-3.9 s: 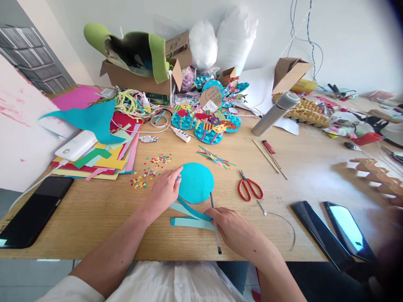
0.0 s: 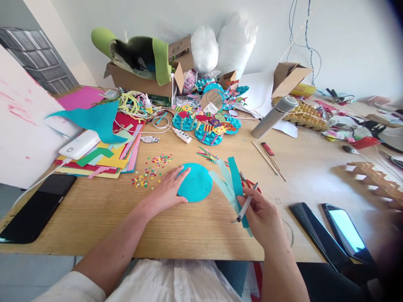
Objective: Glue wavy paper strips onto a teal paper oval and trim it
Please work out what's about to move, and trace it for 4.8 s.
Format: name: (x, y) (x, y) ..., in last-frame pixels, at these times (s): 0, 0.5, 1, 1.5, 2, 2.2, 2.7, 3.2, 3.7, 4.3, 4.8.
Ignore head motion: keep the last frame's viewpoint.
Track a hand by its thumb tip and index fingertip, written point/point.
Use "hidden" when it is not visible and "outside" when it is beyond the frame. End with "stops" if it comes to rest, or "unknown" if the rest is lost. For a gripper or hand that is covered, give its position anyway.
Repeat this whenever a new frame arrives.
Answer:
bunch of teal and light blue paper strips: (234, 191) (228, 190) (234, 192) (236, 192) (239, 191) (242, 192) (241, 192) (192, 230) (187, 217) (190, 214) (191, 212)
gray pen: (247, 202) (242, 203) (248, 210) (251, 210) (254, 205) (259, 206) (261, 203) (221, 229) (207, 221) (216, 211) (219, 212)
left hand: (184, 199)/(190, 169) (182, 201)/(189, 170) (178, 201)/(188, 170) (184, 204)/(191, 171) (177, 174)/(176, 155) (184, 187)/(183, 161) (187, 204)/(193, 170) (175, 173)/(176, 157) (176, 172)/(178, 160) (182, 172)/(186, 165) (187, 196)/(190, 184)
right hand: (238, 197)/(236, 193) (231, 196)/(230, 191) (236, 201)/(236, 196) (239, 200)/(238, 195) (243, 197)/(242, 193) (246, 198)/(245, 194) (247, 196)/(244, 193) (218, 226)/(208, 229) (216, 220)/(206, 223) (219, 208)/(206, 207) (221, 208)/(210, 204)

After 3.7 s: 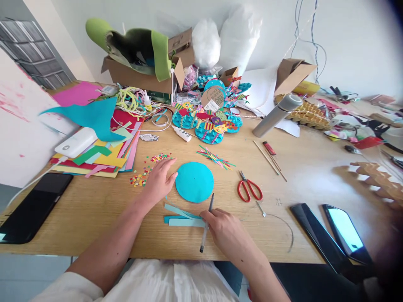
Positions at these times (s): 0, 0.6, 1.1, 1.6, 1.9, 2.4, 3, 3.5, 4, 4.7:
bunch of teal and light blue paper strips: (186, 217) (190, 215) (191, 213) (196, 218) stops
gray pen: (207, 223) (216, 214) (220, 214) (226, 189) (226, 189) (227, 191) (228, 192) (228, 192) hidden hidden
white glue bottle: (183, 133) (183, 133) (183, 133) (183, 133) (183, 133) (182, 134) (207, 134) (228, 155) (220, 159) (224, 159)
left hand: (176, 172)/(178, 159) (182, 172)/(185, 165) (187, 197)/(190, 184) (183, 193)/(163, 201) (181, 192)/(182, 188) (183, 197)/(191, 175) (184, 197)/(183, 188) (183, 194)/(184, 185) (188, 195)/(190, 183) (188, 196)/(190, 185)
right hand: (215, 221)/(205, 224) (219, 210)/(205, 207) (221, 209)/(210, 205) (227, 189)/(217, 187) (202, 194)/(205, 177) (184, 142)/(188, 134) (210, 133)/(212, 130) (235, 151)/(232, 153) (218, 155)/(219, 157) (217, 157)/(225, 160)

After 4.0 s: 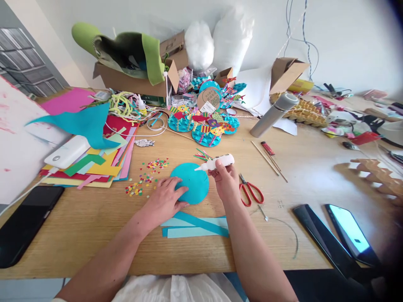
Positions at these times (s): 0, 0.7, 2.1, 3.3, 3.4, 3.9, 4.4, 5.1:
white glue bottle: (217, 163) (222, 163) (224, 164) (211, 160) (209, 162) (207, 163) (208, 163) (212, 161)
right hand: (215, 160)/(216, 161) (215, 162)/(223, 163) (222, 159)/(225, 162) (205, 158)/(210, 158) (204, 160)/(210, 161) (201, 164)/(208, 166) (202, 164)/(209, 167) (207, 162)/(210, 160)

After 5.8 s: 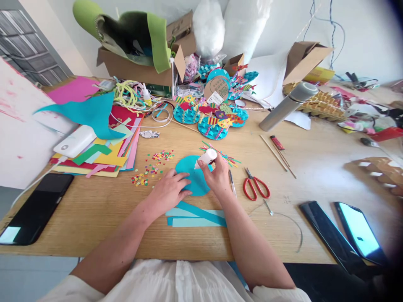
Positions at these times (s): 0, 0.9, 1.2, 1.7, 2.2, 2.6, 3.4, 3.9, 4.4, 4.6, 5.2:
white glue bottle: (207, 158) (206, 159) (206, 159) (206, 159) (206, 158) (206, 158) (208, 158) (211, 157) (216, 157) (212, 161) (211, 161)
right hand: (200, 160)/(204, 157) (200, 161)/(204, 159) (200, 161)/(204, 159) (199, 161)/(205, 162) (200, 160)/(205, 160) (200, 160)/(204, 161) (203, 160)/(207, 161) (206, 158)/(211, 159) (215, 154)/(216, 155) (207, 161)/(209, 160) (203, 165)/(207, 162)

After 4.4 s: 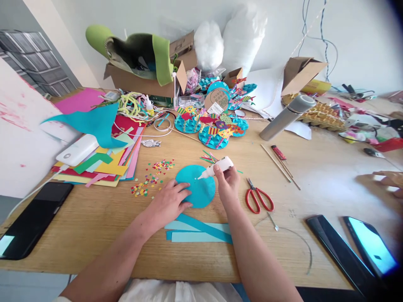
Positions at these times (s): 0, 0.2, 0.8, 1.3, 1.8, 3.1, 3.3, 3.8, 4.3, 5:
white glue bottle: (217, 168) (212, 171) (212, 172) (211, 180) (209, 181) (208, 180) (218, 176) (211, 179) (225, 175) (222, 179)
right hand: (215, 165)/(217, 166) (207, 172)/(210, 170) (203, 176)/(207, 173) (205, 182)/(208, 181) (202, 183)/(206, 181) (202, 182)/(206, 181) (215, 176)/(219, 172) (205, 181)/(208, 179) (223, 173)/(226, 169) (215, 180)/(218, 178)

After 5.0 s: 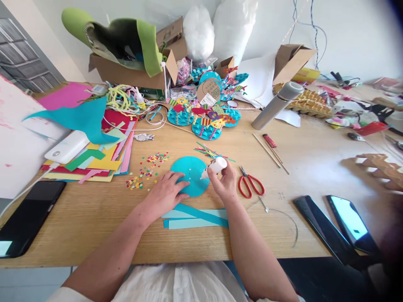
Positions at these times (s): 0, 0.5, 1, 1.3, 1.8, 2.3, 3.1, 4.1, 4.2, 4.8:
white glue bottle: (215, 167) (224, 164) (225, 171) (225, 171) (224, 171) (224, 171) (225, 171) (222, 161) stops
right hand: (208, 168)/(211, 167) (217, 164)/(221, 164) (219, 171)/(222, 169) (219, 171)/(223, 171) (218, 171)/(222, 171) (218, 171)/(222, 173) (217, 171)/(222, 171) (216, 160)/(222, 163) stops

